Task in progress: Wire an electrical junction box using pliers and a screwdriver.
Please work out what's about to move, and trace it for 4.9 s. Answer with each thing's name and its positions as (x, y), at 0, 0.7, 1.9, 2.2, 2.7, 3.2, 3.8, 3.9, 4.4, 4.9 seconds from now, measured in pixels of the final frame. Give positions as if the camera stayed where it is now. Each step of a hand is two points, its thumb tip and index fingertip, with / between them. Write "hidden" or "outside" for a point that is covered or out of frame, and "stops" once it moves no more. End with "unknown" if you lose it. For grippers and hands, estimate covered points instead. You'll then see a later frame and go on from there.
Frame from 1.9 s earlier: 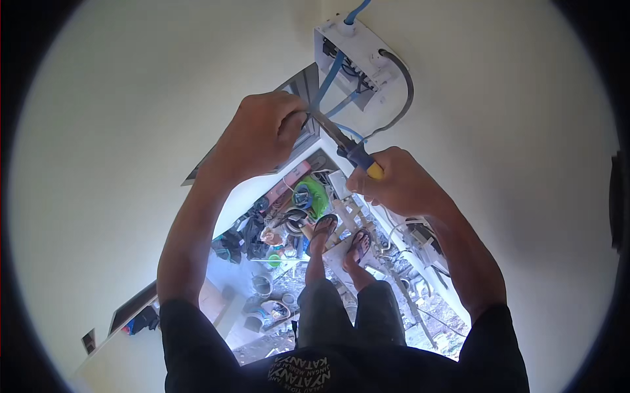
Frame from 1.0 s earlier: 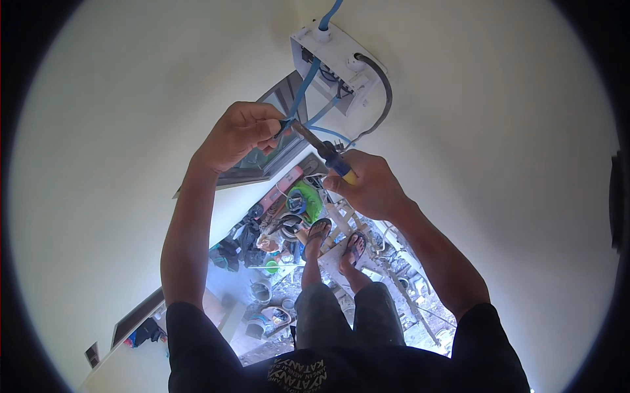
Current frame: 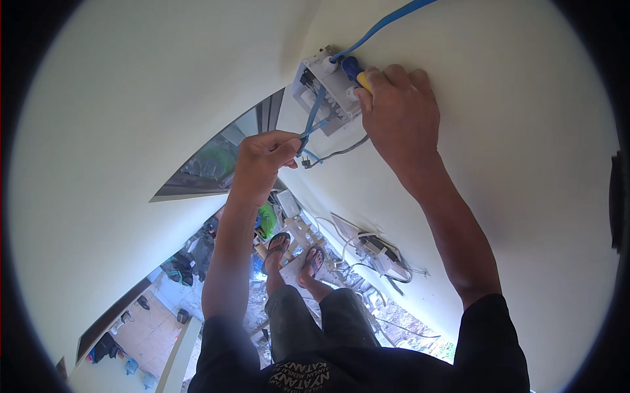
blue and yellow handled pliers: (354, 71) (366, 73) stops
blue cable with dark inner wires: (311, 120) (334, 128) (292, 108) (288, 99) (293, 92) (302, 118) (321, 123) (322, 122) (325, 121) (306, 112)
left hand: (297, 143)/(301, 141) (325, 151)/(326, 150) (273, 121)/(282, 135) (261, 99)/(270, 107) (268, 79)/(272, 86) (277, 122)/(284, 125) (307, 146)/(310, 145) (309, 145)/(311, 143) (304, 137)/(308, 133) (281, 113)/(300, 101)
right hand: (367, 88)/(374, 82) (381, 108)/(386, 101) (289, 126)/(290, 142) (283, 112)/(293, 127) (315, 117)/(326, 138) (342, 157)/(331, 167) (326, 145)/(322, 144) (325, 143)/(322, 142) (320, 147)/(325, 151) (329, 117)/(331, 124)

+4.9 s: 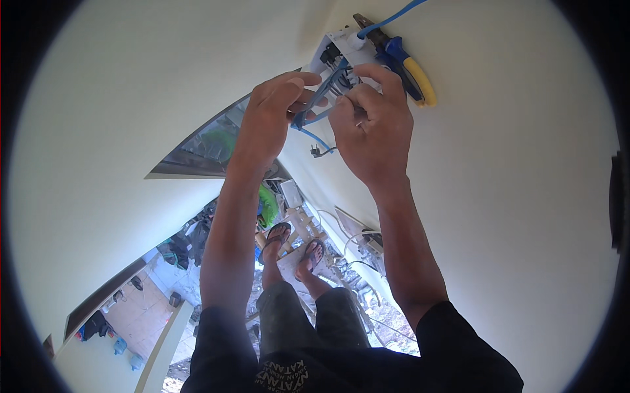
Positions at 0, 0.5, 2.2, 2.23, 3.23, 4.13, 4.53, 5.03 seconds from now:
blue and yellow handled pliers: (396, 56) (396, 56) (411, 54) (416, 56) (340, 193) (307, 123) (303, 127) (306, 109)
blue cable with dark inner wires: (324, 88) (319, 71) (318, 72) (319, 73) (327, 87) (328, 85) (324, 77) (324, 74)
left hand: (296, 87)/(318, 78) (296, 49)/(303, 72) (314, 70)/(316, 75) (314, 72)/(316, 77) (316, 87)/(332, 81) (331, 73)/(319, 69) (316, 80)/(309, 78) (307, 80)/(306, 80)
right hand: (351, 96)/(351, 104) (344, 59)/(340, 72) (432, 71)/(442, 69) (436, 77)/(446, 75) (339, 228)/(325, 194) (283, 133)/(288, 117) (281, 136)/(287, 123) (290, 126)/(286, 94)

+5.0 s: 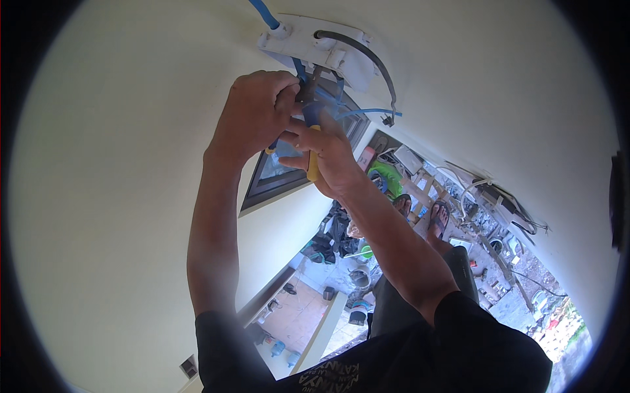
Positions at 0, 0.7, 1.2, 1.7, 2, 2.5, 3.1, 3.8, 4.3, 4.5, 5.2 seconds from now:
blue and yellow handled pliers: (308, 113) (301, 114) (305, 120) (315, 114) (332, 138) (376, 197) (422, 170) (361, 81) (419, 84) (406, 116) (396, 136)
blue cable with dark inner wires: (300, 72) (293, 72) (291, 72) (298, 73) (278, 70) (306, 75) (323, 83) (326, 88) (320, 72) (308, 73) (305, 63)
left hand: (288, 90)/(290, 89) (278, 92)/(282, 88) (274, 84)/(274, 81) (290, 60)/(292, 75) (276, 62)/(289, 75) (298, 78)/(313, 75) (328, 114)/(323, 101) (327, 136)/(324, 122) (335, 100)/(339, 93) (315, 85)/(316, 82) (309, 67)/(320, 63)
right hand: (298, 140)/(287, 110) (283, 124)/(289, 122) (294, 121)/(292, 131) (303, 133)/(298, 131) (334, 154)/(303, 150) (369, 216)/(357, 200) (398, 191)/(403, 180) (336, 104)/(346, 91) (378, 108)/(388, 99) (379, 134)/(390, 128) (414, 164)/(395, 144)

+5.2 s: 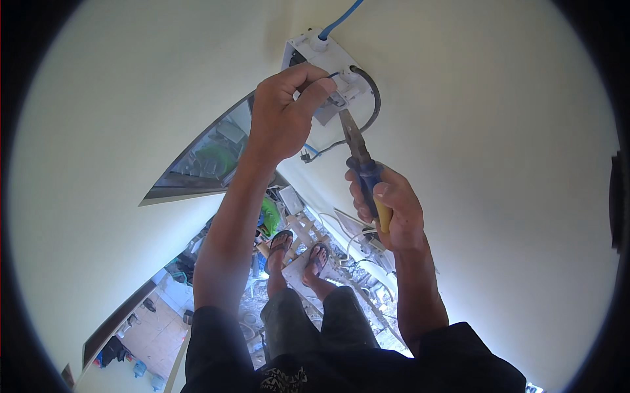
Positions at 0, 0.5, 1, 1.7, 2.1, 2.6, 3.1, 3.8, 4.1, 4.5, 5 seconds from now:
blue and yellow handled pliers: (365, 170) (383, 159) (375, 106) (365, 112) (361, 120) (356, 117) (381, 112) (364, 94) (384, 138) (384, 158) (375, 133)
blue cable with dark inner wires: (323, 81) (332, 68) (329, 75) (327, 85) (325, 91) (321, 86) (313, 76) (327, 89) (332, 102) (332, 106) (332, 114)
left hand: (327, 86)/(331, 88) (332, 73)/(335, 71) (340, 76)/(342, 73) (333, 89)/(335, 87) (348, 119)/(323, 96) (350, 134)/(305, 100) (338, 90)/(299, 96) (318, 111)/(329, 108) (310, 128)/(300, 102) (335, 130)/(330, 120) (340, 131)/(334, 124)
right hand: (378, 194)/(356, 177) (392, 176)/(371, 171) (371, 152)/(363, 127) (367, 147)/(369, 133) (345, 146)/(353, 160) (350, 159)/(334, 156) (360, 155)/(344, 130) (350, 115)/(356, 101) (359, 158)/(359, 148) (354, 170)/(360, 162) (348, 147)/(354, 143)

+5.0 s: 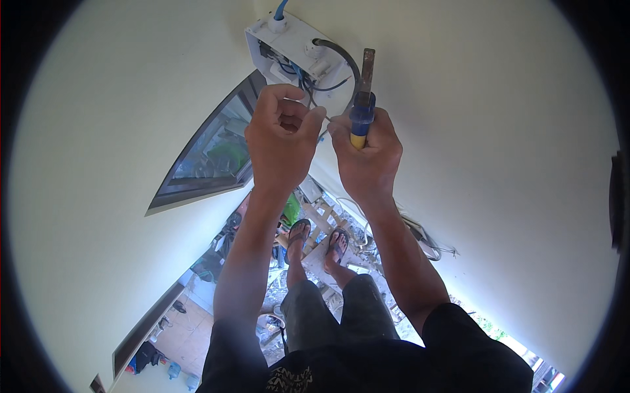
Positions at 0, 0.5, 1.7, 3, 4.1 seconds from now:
blue and yellow handled pliers: (362, 108) (384, 110) (332, 146) (343, 143) (322, 163)
blue cable with dark inner wires: (309, 94) (331, 96) (300, 82) (289, 90) (303, 88)
left hand: (321, 112)/(313, 105) (326, 106)/(331, 98) (310, 114)/(320, 112) (293, 127)/(278, 124) (304, 120)/(314, 116)
right hand: (333, 127)/(340, 122) (355, 134)/(355, 126) (317, 175)/(303, 170) (311, 164)/(310, 151) (307, 192)/(296, 174)

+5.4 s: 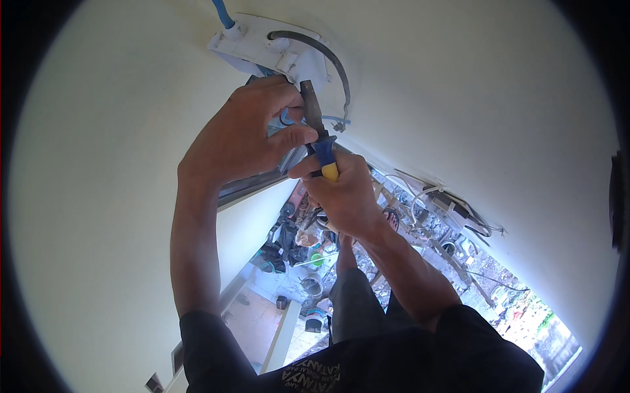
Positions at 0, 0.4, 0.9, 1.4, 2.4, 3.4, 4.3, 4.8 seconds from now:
blue and yellow handled pliers: (322, 144) (317, 145) (331, 118) (327, 116) (327, 161) (311, 148) (371, 125) (341, 82)
blue cable with dark inner wires: (291, 98) (277, 95) (269, 100) (267, 98) (288, 89) (277, 86) (276, 87) (285, 88)
left hand: (313, 138)/(289, 112) (303, 135)/(258, 113) (294, 139)/(257, 127) (272, 132)/(265, 128) (298, 113)/(305, 109) (304, 135)/(290, 114) (301, 137)/(289, 116) (305, 108)/(309, 95)
right hand: (310, 178)/(298, 176) (293, 180)/(280, 168) (293, 140)/(307, 122) (287, 133)/(293, 132) (319, 196)/(305, 186) (303, 180)/(296, 175) (330, 153)/(340, 136) (322, 105)/(331, 96)

